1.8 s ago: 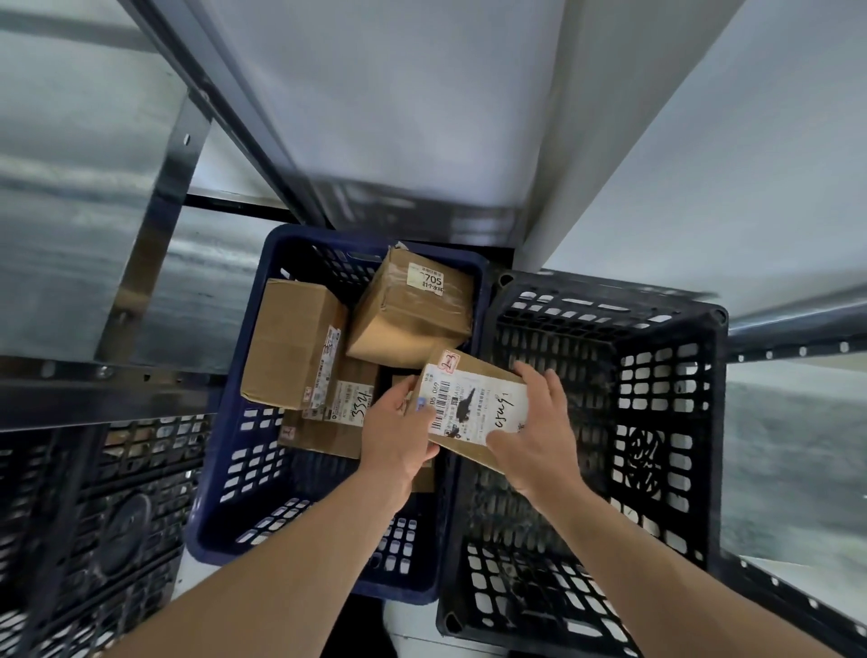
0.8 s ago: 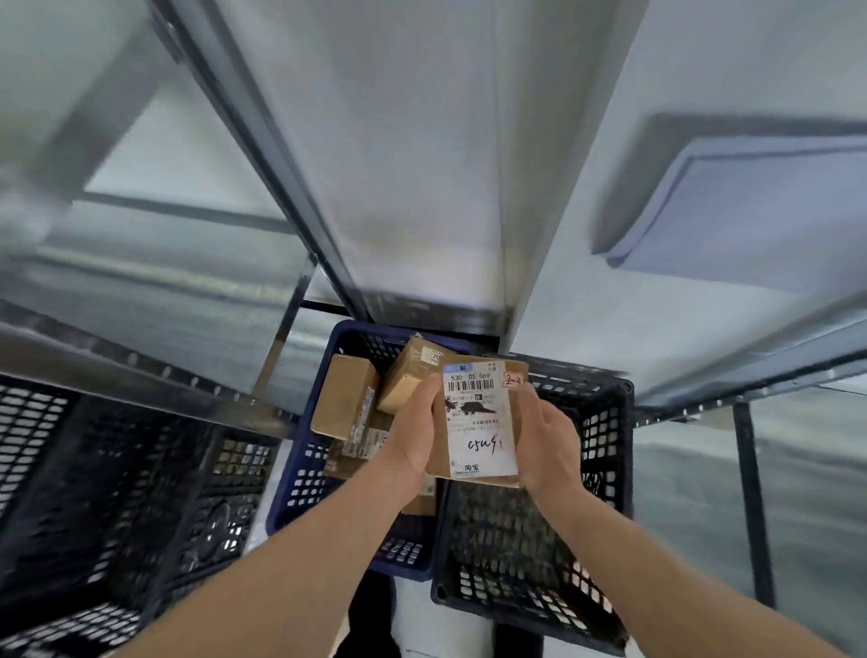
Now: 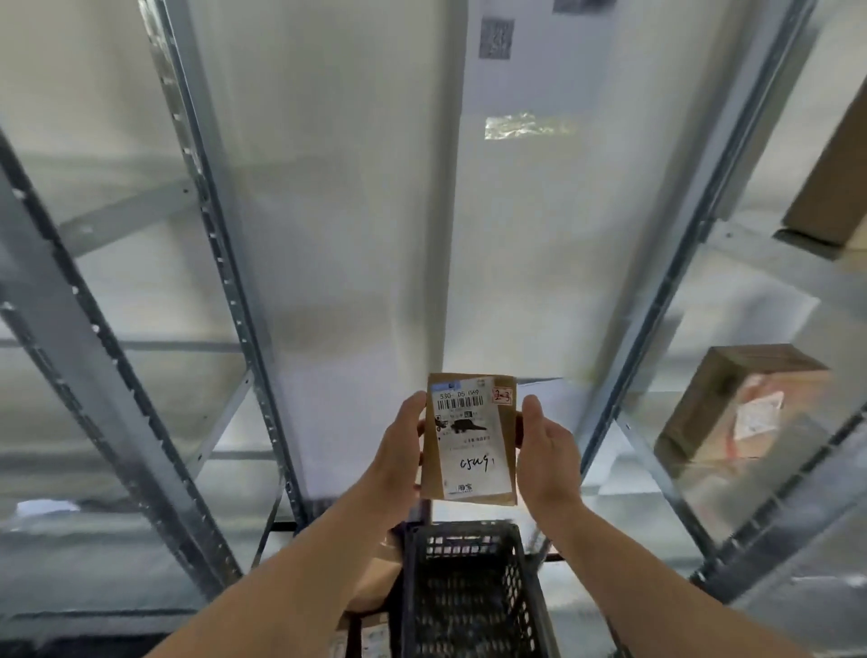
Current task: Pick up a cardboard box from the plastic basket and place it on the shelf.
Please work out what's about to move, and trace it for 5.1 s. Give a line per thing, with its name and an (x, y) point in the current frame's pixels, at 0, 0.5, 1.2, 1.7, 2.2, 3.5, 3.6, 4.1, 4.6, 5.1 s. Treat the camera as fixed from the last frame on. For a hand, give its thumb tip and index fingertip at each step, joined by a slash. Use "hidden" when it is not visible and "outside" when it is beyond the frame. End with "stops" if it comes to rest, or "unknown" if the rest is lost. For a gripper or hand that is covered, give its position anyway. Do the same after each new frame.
small cardboard box with black-scribbled white label: (470, 438) (699, 441) outside hidden hidden hidden hidden hidden hidden hidden
left hand: (424, 397)/(465, 419) (614, 347)/(682, 378) outside unknown
right hand: (533, 397)/(492, 434) outside/(744, 431) unknown

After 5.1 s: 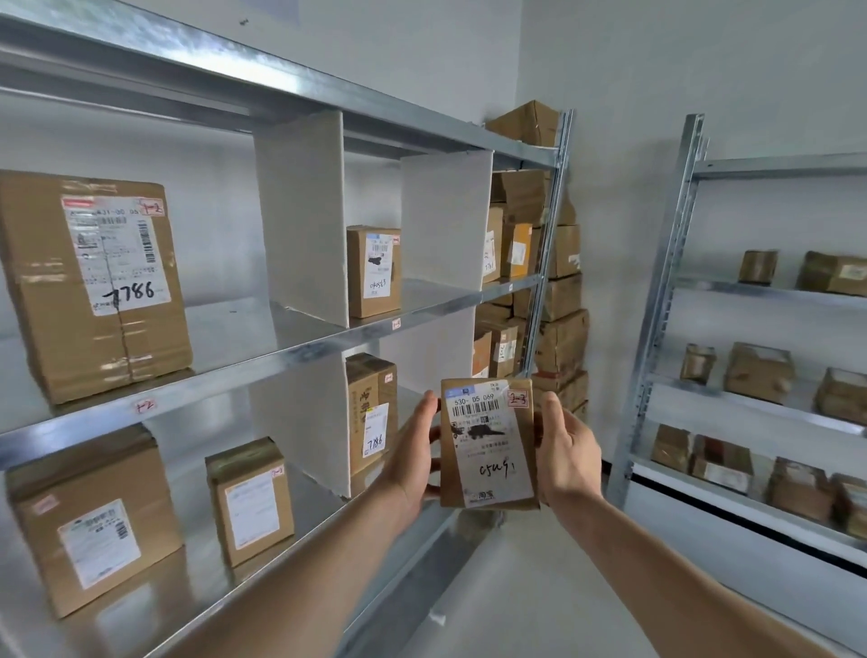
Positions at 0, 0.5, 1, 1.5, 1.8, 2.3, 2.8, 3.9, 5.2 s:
small cardboard box with black-scribbled white label: (489, 442) (508, 398) (494, 362) (485, 356) (487, 353) (462, 357) (453, 369) (435, 377) (480, 371)
left hand: (426, 390)/(463, 402) (461, 358)/(488, 370) (457, 335)/(479, 345) (444, 341)/(455, 346) (449, 336)/(453, 347) (427, 341)/(432, 354) (427, 361)/(435, 372) (417, 385)/(406, 389) (414, 429)/(398, 438)
right hand: (549, 390)/(518, 423) (551, 356)/(529, 377) (529, 330)/(514, 352) (500, 328)/(489, 355) (495, 327)/(477, 350) (463, 333)/(459, 352) (444, 357)/(443, 370) (430, 373)/(424, 379) (410, 407)/(414, 426)

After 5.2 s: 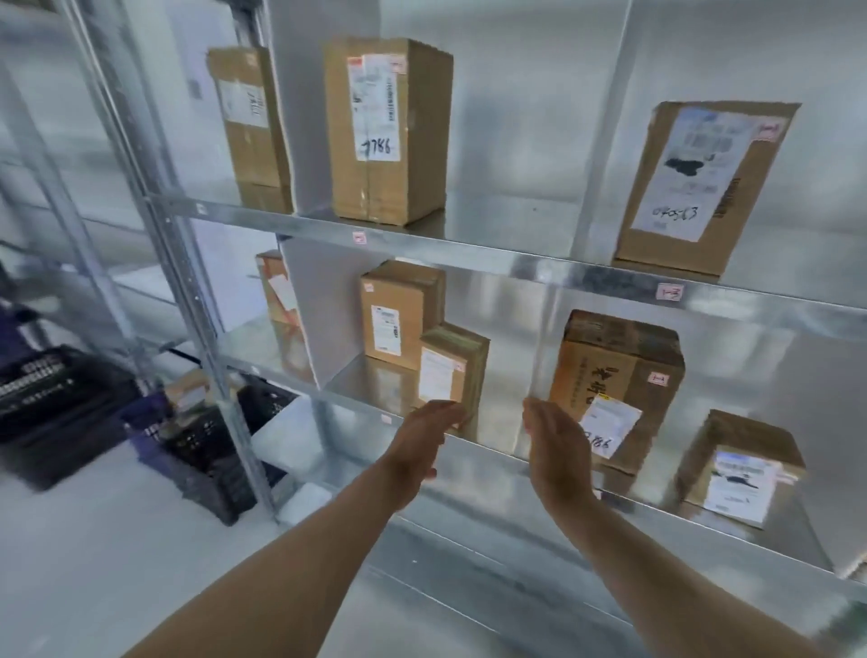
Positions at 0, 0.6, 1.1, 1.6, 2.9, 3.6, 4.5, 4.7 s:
left hand: (467, 408)/(469, 408) (180, 391)/(195, 402) (61, 363)/(73, 368) outside/(15, 332) (45, 268)/(52, 278) (130, 284)/(127, 284) (208, 362)/(206, 364) (218, 371)/(214, 370)
right hand: (531, 397)/(514, 421) (241, 404)/(240, 402) (130, 354)/(138, 368) (52, 307)/(40, 321) (94, 264)/(86, 266) (168, 287)/(168, 301) (209, 369)/(208, 370) (213, 378)/(216, 382)

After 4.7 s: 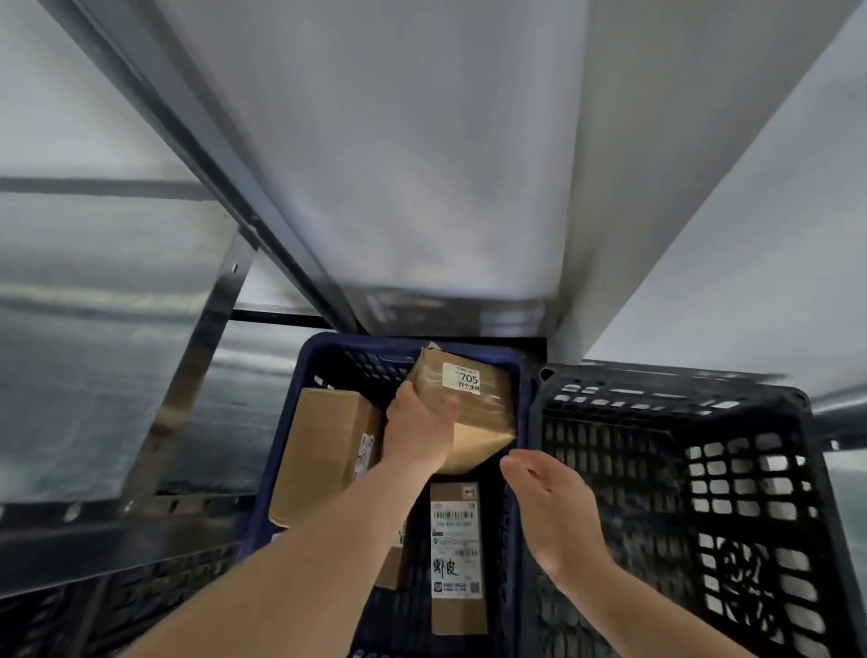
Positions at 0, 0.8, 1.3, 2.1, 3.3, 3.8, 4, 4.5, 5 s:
cardboard box with 705 sticker: (462, 408) (434, 509) (433, 532) (453, 513) hidden hidden hidden hidden hidden
left hand: (450, 393)/(404, 376) (379, 561)/(390, 525) (397, 515)/(387, 517) (293, 390)/(403, 464) unknown
right hand: (506, 454)/(501, 447) (479, 489)/(483, 516) (442, 578)/(481, 518) (580, 418)/(581, 406) unknown

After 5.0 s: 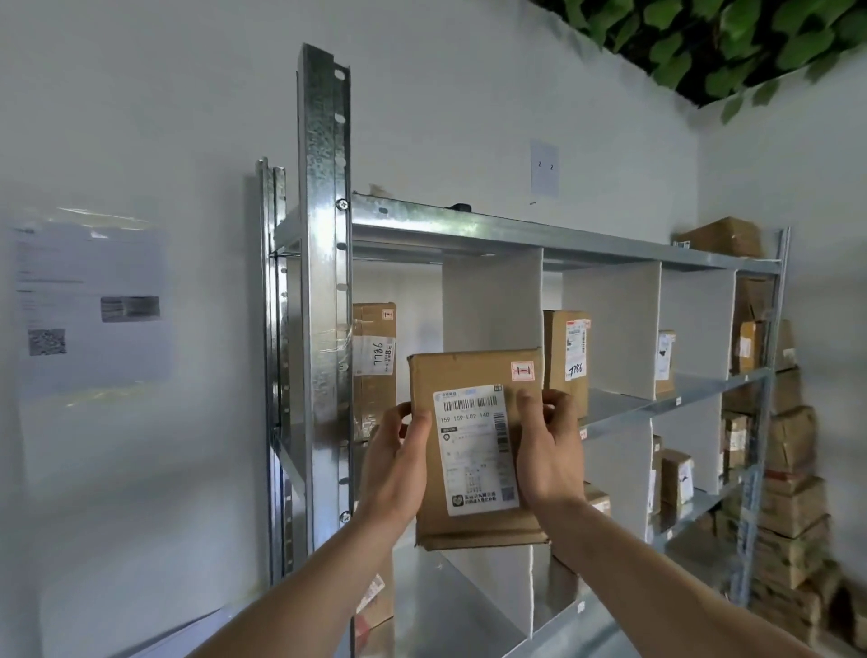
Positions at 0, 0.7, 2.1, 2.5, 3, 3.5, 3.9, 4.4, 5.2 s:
cardboard box with 705 sticker: (478, 448) (473, 393) (472, 384) (466, 386) (466, 386) (466, 386) (466, 386) hidden hidden
left hand: (428, 400)/(430, 404) (455, 382)/(445, 368) (472, 393)/(435, 377) (469, 418)/(436, 396) (423, 524)/(402, 475) outside/(129, 645) outside outside outside
right hand: (524, 387)/(525, 396) (488, 376)/(496, 366) (484, 402)/(502, 380) (488, 415)/(516, 388) (441, 481)/(449, 475) outside/(245, 603) outside outside outside

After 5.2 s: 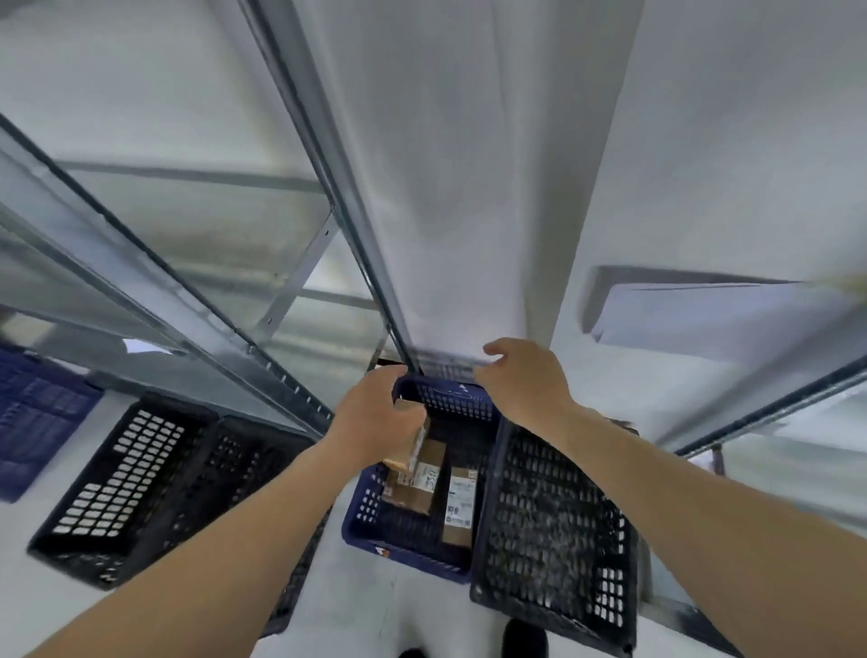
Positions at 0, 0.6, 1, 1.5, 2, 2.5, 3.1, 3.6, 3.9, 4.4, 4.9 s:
cardboard box with orange tape marked 4044: (409, 437) (409, 437) (403, 431) (440, 467) (435, 479) (433, 476) (432, 487) (436, 468) (442, 433) (479, 407) (738, 495)
left hand: (417, 402)/(406, 363) (428, 441)/(413, 432) (414, 454)/(402, 436) (412, 457)/(413, 449) (409, 450)/(416, 455) (410, 453)/(407, 460) (410, 456)/(397, 462) (406, 429)/(410, 452) (398, 391)/(405, 410) (392, 358)/(419, 373) (633, 435)/(612, 391)
right hand: (481, 367)/(481, 356) (469, 452)/(472, 438) (457, 472)/(458, 459) (444, 466)/(459, 449) (444, 483)/(465, 467) (448, 472)/(466, 452) (444, 485)/(461, 471) (457, 447)/(464, 454) (475, 398)/(473, 409) (555, 389)/(542, 408) unknown

